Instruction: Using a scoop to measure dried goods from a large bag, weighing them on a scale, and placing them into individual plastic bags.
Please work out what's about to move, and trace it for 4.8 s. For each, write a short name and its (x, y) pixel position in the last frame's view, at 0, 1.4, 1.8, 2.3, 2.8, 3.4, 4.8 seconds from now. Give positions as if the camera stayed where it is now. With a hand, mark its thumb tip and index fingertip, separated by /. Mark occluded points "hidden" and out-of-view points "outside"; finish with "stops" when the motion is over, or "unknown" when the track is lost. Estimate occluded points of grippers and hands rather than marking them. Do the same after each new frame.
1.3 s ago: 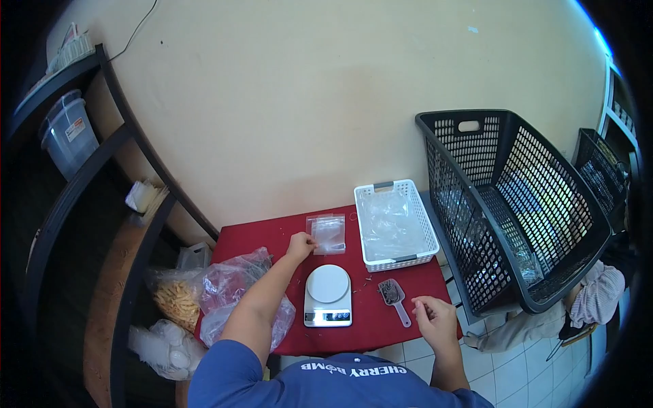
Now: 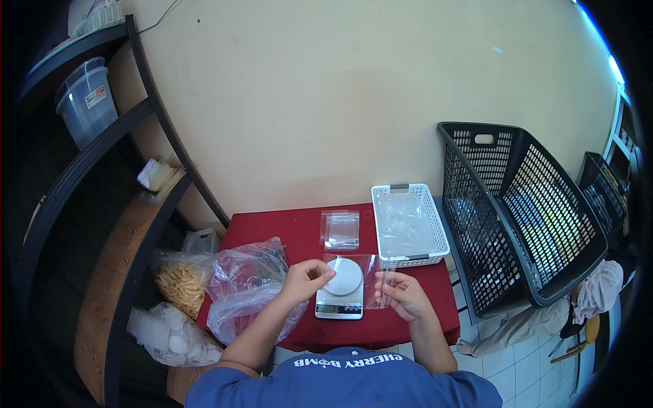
small clear plastic bag: (364, 279) (300, 286) (300, 288) (300, 290) (319, 285) (316, 300) (332, 316)
left hand: (330, 271)/(326, 277) (318, 306)/(318, 304) (317, 309)/(313, 307) (315, 306)/(308, 307) (318, 308)/(309, 312) (313, 313)/(318, 302) (338, 334)/(340, 292)
right hand: (385, 286)/(377, 276) (317, 315)/(316, 298) (319, 316)/(308, 299) (316, 311)/(316, 306) (336, 297)/(340, 296) (327, 328)/(322, 326) (362, 324)/(359, 310)

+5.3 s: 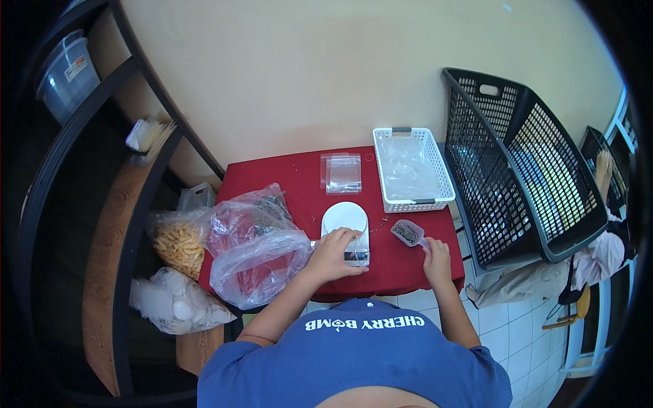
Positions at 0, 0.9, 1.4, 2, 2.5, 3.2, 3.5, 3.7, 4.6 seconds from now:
small clear plastic bag: (347, 251) (340, 254) (324, 243) (326, 266) (311, 241) (354, 227) (355, 219) stops
translucent plastic scoop: (411, 235) (370, 216) (370, 213) (353, 205) (395, 224) (444, 237) (410, 235) (369, 248) (278, 223)
left hand: (365, 269)/(359, 234) (361, 246)/(347, 217) (311, 246)/(313, 215) (318, 262)/(342, 235) (293, 214)/(310, 189) (365, 244)/(375, 199) (350, 235)/(335, 191) (278, 257)/(266, 215) (247, 186)/(245, 185)
right hand: (426, 249)/(427, 239) (402, 218)/(392, 208) (342, 241)/(346, 238) (326, 260)/(330, 236) (360, 260)/(376, 246) (416, 259)/(427, 249) (423, 248)/(419, 247) (383, 258)/(385, 257) (280, 221)/(284, 209)

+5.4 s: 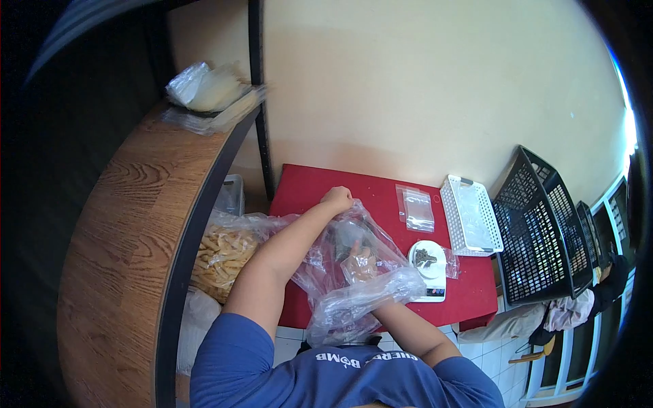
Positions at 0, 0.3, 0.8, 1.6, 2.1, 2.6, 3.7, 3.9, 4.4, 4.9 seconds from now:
translucent plastic scoop: (352, 240) (348, 243) (348, 246) (343, 248) (346, 243) hidden (356, 249) (355, 250) (349, 270) hidden
large clear plastic bag of dark dried goods: (355, 270) (356, 272) (357, 270) (341, 269) (343, 269) (344, 263) (335, 267) (339, 271) (337, 283) (342, 285)
left hand: (350, 201)/(348, 201) (349, 202)/(347, 201) (351, 196)/(348, 193) (278, 273)/(289, 254) (304, 258)/(330, 250) (320, 232)/(327, 214) (286, 273)/(304, 262) (321, 306)/(329, 295) (273, 246)/(276, 243) (332, 281)/(344, 260)
right hand: (353, 261)/(357, 242) (360, 249)/(362, 236) (354, 268)/(355, 256) (362, 273)/(359, 263) (354, 277)/(351, 266) (360, 267)/(354, 260) (383, 248)/(370, 244) (374, 253)/(366, 247) (373, 271)/(366, 264) (380, 284)/(379, 284)

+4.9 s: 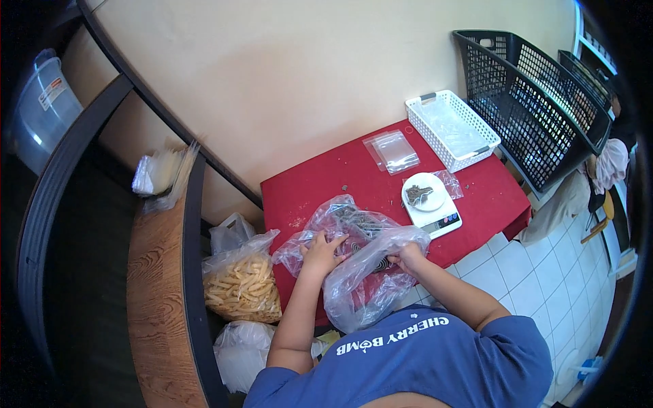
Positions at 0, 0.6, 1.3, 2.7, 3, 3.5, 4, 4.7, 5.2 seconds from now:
small clear plastic bag: (432, 190) (432, 190) (432, 190) (432, 190) (432, 190) (433, 192) (464, 196) (480, 199) (489, 197)
translucent plastic scoop: hidden hidden (357, 241) (394, 247) (439, 225) (493, 196) (494, 192) (493, 190) (502, 184)
large clear plastic bag of dark dried goods: (357, 258) (358, 257) (358, 251) (357, 247) (360, 240) (354, 241) stops
left hand: (345, 259)/(346, 236) (318, 187)/(311, 185) (332, 170)/(333, 172) (347, 209)/(339, 202) (380, 181)/(376, 176) (450, 209)/(442, 165) (477, 208)/(474, 171) (489, 210)/(484, 172) (502, 206)/(487, 171)
right hand: (390, 240)/(389, 240) (389, 248)/(385, 248) (378, 253)/(372, 248) (427, 241)/(408, 239) (471, 218)/(451, 215) (518, 201)/(503, 195) (519, 194)/(503, 188) (513, 180)/(499, 182) (521, 168)/(509, 174)

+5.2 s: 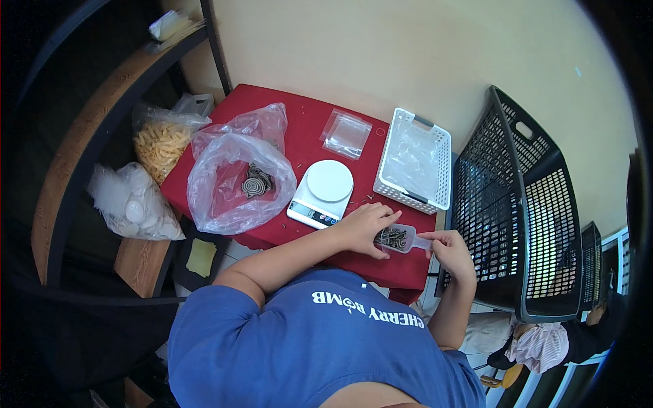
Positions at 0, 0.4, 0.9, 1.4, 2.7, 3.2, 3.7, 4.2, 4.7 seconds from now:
small clear plastic bag: (379, 238) (370, 231) (346, 210) (342, 221) (341, 181) (355, 192) (349, 198) (348, 193) (351, 187)
translucent plastic scoop: (401, 239) (396, 232) (407, 216) (406, 219) (393, 223) (392, 224) (361, 198) (360, 190) (371, 199)
left hand: (383, 256)/(399, 214) (375, 247)/(388, 207) (355, 223)/(359, 181) (349, 247)/(358, 193) (303, 181)/(313, 158) (352, 221)/(376, 185) (354, 223)/(377, 192) (348, 221)/(373, 186) (350, 214)/(372, 179)
right hand: (434, 244)/(418, 238) (430, 247)/(415, 236) (429, 247)/(420, 231) (422, 256)/(417, 239) (393, 250)/(402, 242) (396, 249)/(404, 242) (389, 230)/(395, 215) (390, 228)/(396, 215) (386, 234)/(392, 222)

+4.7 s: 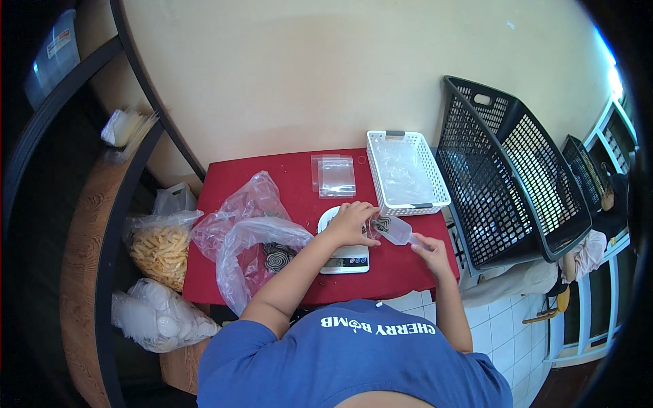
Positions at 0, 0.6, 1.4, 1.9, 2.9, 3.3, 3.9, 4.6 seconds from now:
small clear plastic bag: (365, 224) (358, 224) (358, 224) (358, 224) (353, 223) (366, 222) (373, 265) (368, 267)
translucent plastic scoop: (397, 232) (404, 241) (403, 244) stops
left hand: (375, 247)/(379, 209) (363, 220)/(353, 182) (347, 256)/(343, 249) (321, 288)/(317, 288) (282, 269)/(285, 264) (304, 265)/(307, 261) (363, 286)/(367, 272) (379, 281)/(365, 233)
right hand: (411, 249)/(411, 236) (406, 261)/(413, 251) (404, 263)/(410, 255) (401, 264)/(411, 252) (374, 234)/(380, 236) (379, 220)/(382, 217) (389, 232)/(387, 234) (368, 275)/(370, 271)

